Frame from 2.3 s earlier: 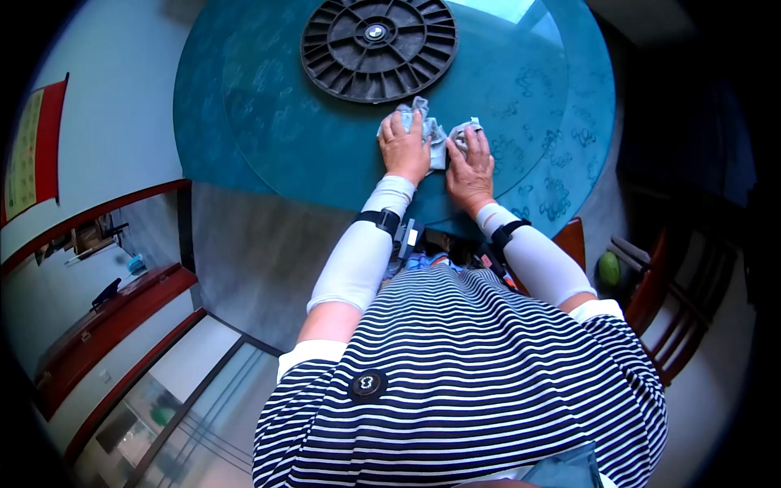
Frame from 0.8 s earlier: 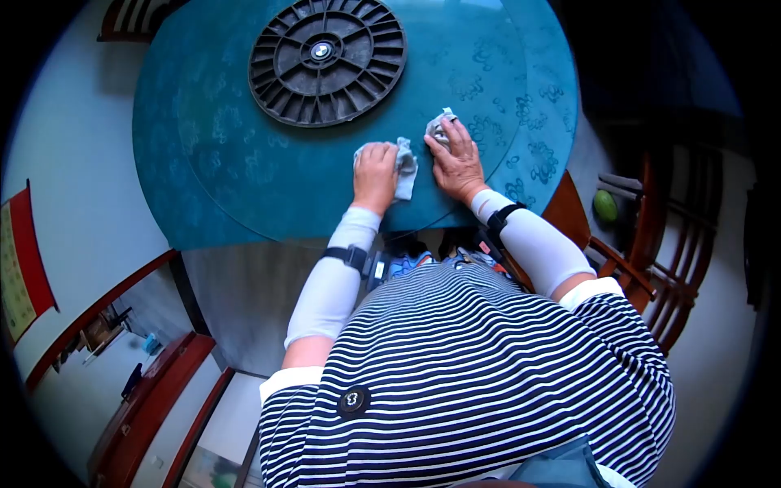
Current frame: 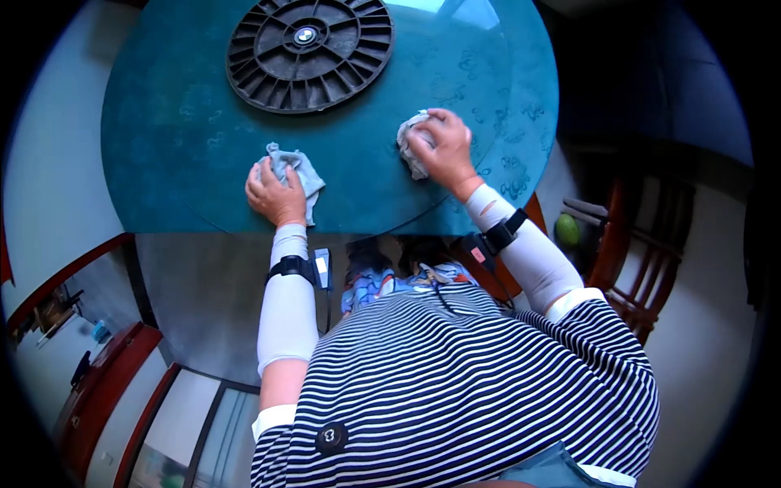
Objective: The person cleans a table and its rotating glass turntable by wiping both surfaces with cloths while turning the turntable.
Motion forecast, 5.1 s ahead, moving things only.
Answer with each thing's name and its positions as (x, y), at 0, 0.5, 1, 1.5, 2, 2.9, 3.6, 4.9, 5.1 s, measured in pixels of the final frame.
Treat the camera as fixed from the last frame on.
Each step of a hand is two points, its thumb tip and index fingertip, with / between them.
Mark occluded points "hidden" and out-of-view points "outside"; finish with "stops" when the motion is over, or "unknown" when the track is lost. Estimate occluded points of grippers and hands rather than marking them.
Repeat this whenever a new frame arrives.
grey cloth: (415, 143) (434, 151) stops
small piece of clear tape: hidden hidden hidden hidden hidden hidden hidden (452, 91) (473, 93)
right hand: (411, 140)/(416, 132) (421, 87)/(433, 90) (436, 88)/(449, 92) (435, 86)/(448, 90) (438, 87)/(448, 91) (442, 89)/(451, 92) (441, 91)/(447, 92) (459, 85)/(467, 93) (477, 79)/(480, 85)

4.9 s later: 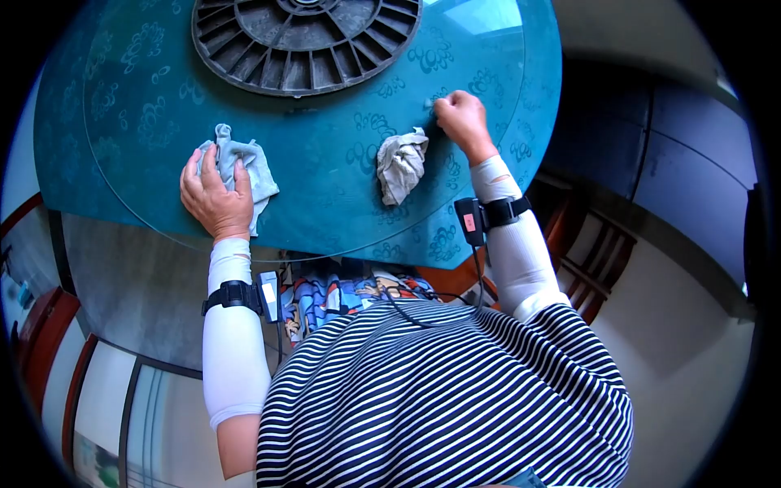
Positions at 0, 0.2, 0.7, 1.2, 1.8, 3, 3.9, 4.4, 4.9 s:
light blue cloth: (240, 170) (241, 169) (242, 170) (242, 171) (242, 169) (236, 184) (226, 192) (223, 193) (223, 256)
small piece of clear tape: (431, 104) (454, 113) (446, 110) (439, 107) (504, 114) hidden hidden hidden hidden
left hand: (238, 160)/(214, 145) (237, 159)/(214, 144) (237, 159)/(214, 144) (238, 160)/(215, 144) (238, 160)/(216, 144) (231, 166)/(207, 151) (221, 178)/(195, 163) (216, 179)/(191, 165) (211, 236)/(216, 214)
right hand: (442, 101)/(445, 110) (463, 101)/(463, 106) (429, 101)/(435, 104) (447, 103)/(445, 109) (524, 123)/(516, 126) (530, 261)/(522, 265) (606, 289)/(605, 282) (610, 305)/(604, 309) (490, 330)/(500, 320)

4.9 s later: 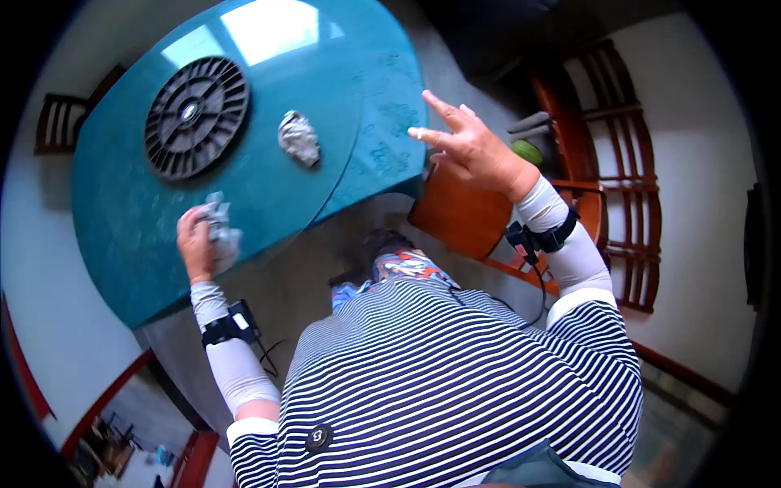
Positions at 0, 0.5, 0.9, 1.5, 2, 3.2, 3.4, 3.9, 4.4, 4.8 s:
light blue cloth: (218, 232) (326, 306) (291, 314) (341, 197) (351, 176) (293, 63) (278, 115) (293, 110) (303, 124) (305, 19)
grey cloth: (299, 138) (299, 138) (299, 138) (299, 138) (299, 138) (233, 224) stops
small piece of clear tape: hidden hidden (259, 282) (253, 338) hidden hidden hidden hidden hidden hidden
left hand: (202, 219)/(202, 208) (302, 277)/(299, 272) (254, 290)/(259, 284) (248, 347)/(239, 344) (227, 333)/(216, 329) (240, 218)/(211, 214) stops
right hand: (435, 152)/(413, 129) (335, 267)/(310, 263) (318, 330)/(272, 316) (357, 197)/(339, 177) (367, 177)/(354, 159) (298, 62)/(292, 51) (290, 108)/(281, 102) (305, 103)/(299, 96) (311, 117)/(306, 110) (298, 20)/(314, 6)

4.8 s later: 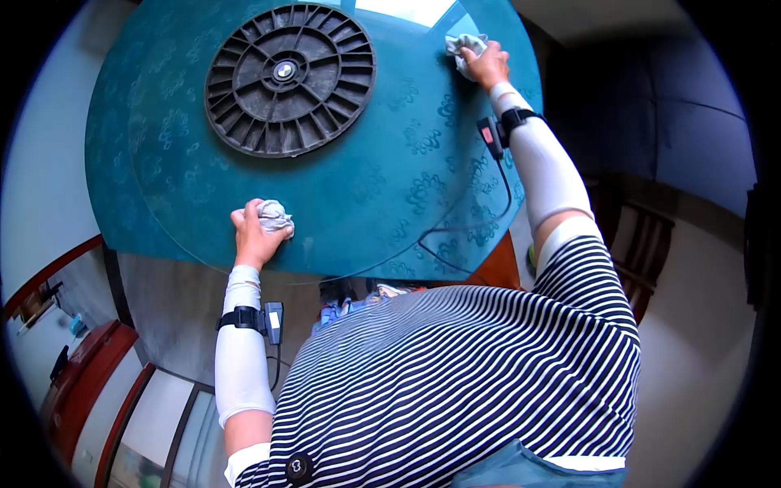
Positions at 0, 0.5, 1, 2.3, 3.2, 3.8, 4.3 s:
light blue cloth: (466, 52) (395, 166) (398, 40) (366, 197) (381, 175) (346, 274) (363, 251)
grey cloth: (273, 218) (274, 217) (275, 216) (295, 242) (293, 238) (313, 227) (411, 202)
left hand: (287, 231)/(258, 200) (286, 231)/(259, 200) (287, 231)/(259, 201) (309, 244)/(278, 229) (307, 239)/(274, 225) (314, 228)/(306, 209) (359, 273)/(363, 245)
right hand: (460, 51)/(485, 46) (408, 163)/(405, 148) (403, 45)/(411, 36) (379, 206)/(385, 191) (380, 190)/(393, 180) (341, 278)/(355, 236) (411, 211)/(414, 190)

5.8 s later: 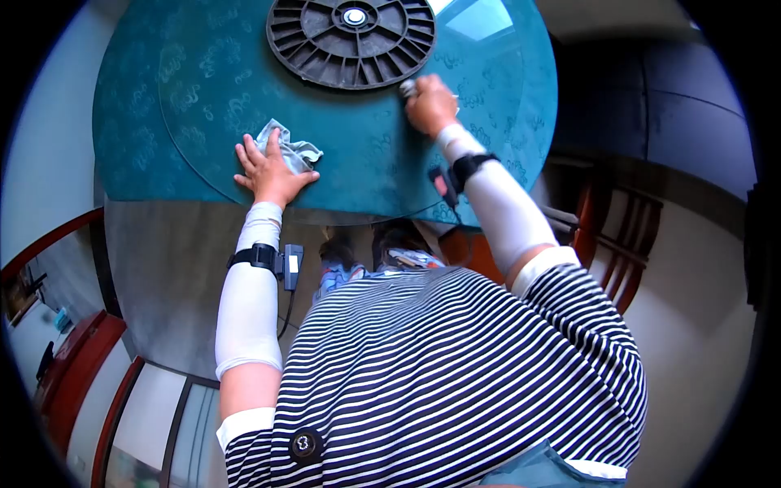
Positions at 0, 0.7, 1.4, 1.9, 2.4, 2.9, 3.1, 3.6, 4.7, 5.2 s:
light blue cloth: (288, 149) (288, 150) (288, 150) (289, 151) (289, 151) (289, 152) (292, 146) (220, 123) hidden hidden
grey cloth: (416, 93) (415, 88) (410, 161) (471, 128) (419, 149) (398, 109) (369, 152) (379, 128) (376, 117) (368, 121)
right hand: (411, 96)/(414, 92) (409, 95)/(414, 91) (413, 157)/(411, 143) (477, 134)/(480, 124) (435, 161)/(433, 147) (409, 121)/(410, 104) (375, 163)/(374, 141) (381, 130)/(390, 124) (387, 105)/(396, 105) (382, 106)/(392, 108)

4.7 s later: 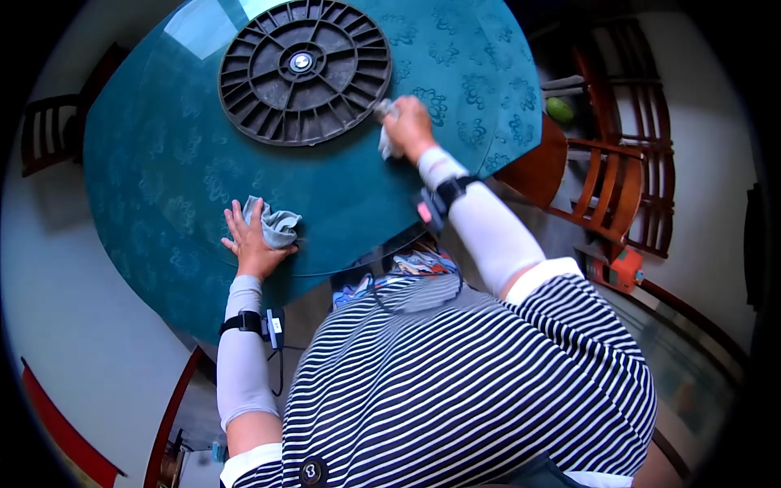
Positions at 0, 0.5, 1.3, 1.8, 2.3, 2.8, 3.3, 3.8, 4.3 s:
grey cloth: (388, 127) (385, 135) (391, 123) (388, 141) (402, 136) (402, 114) (436, 66) (413, 54) (370, 166)
right hand: (389, 111)/(395, 106) (387, 116)/(394, 110) (391, 107)/(398, 101) (387, 123)/(393, 115) (399, 115)/(403, 108) (397, 98)/(402, 92) (435, 58)/(437, 51) (423, 66)/(412, 57) (393, 175)/(378, 170)

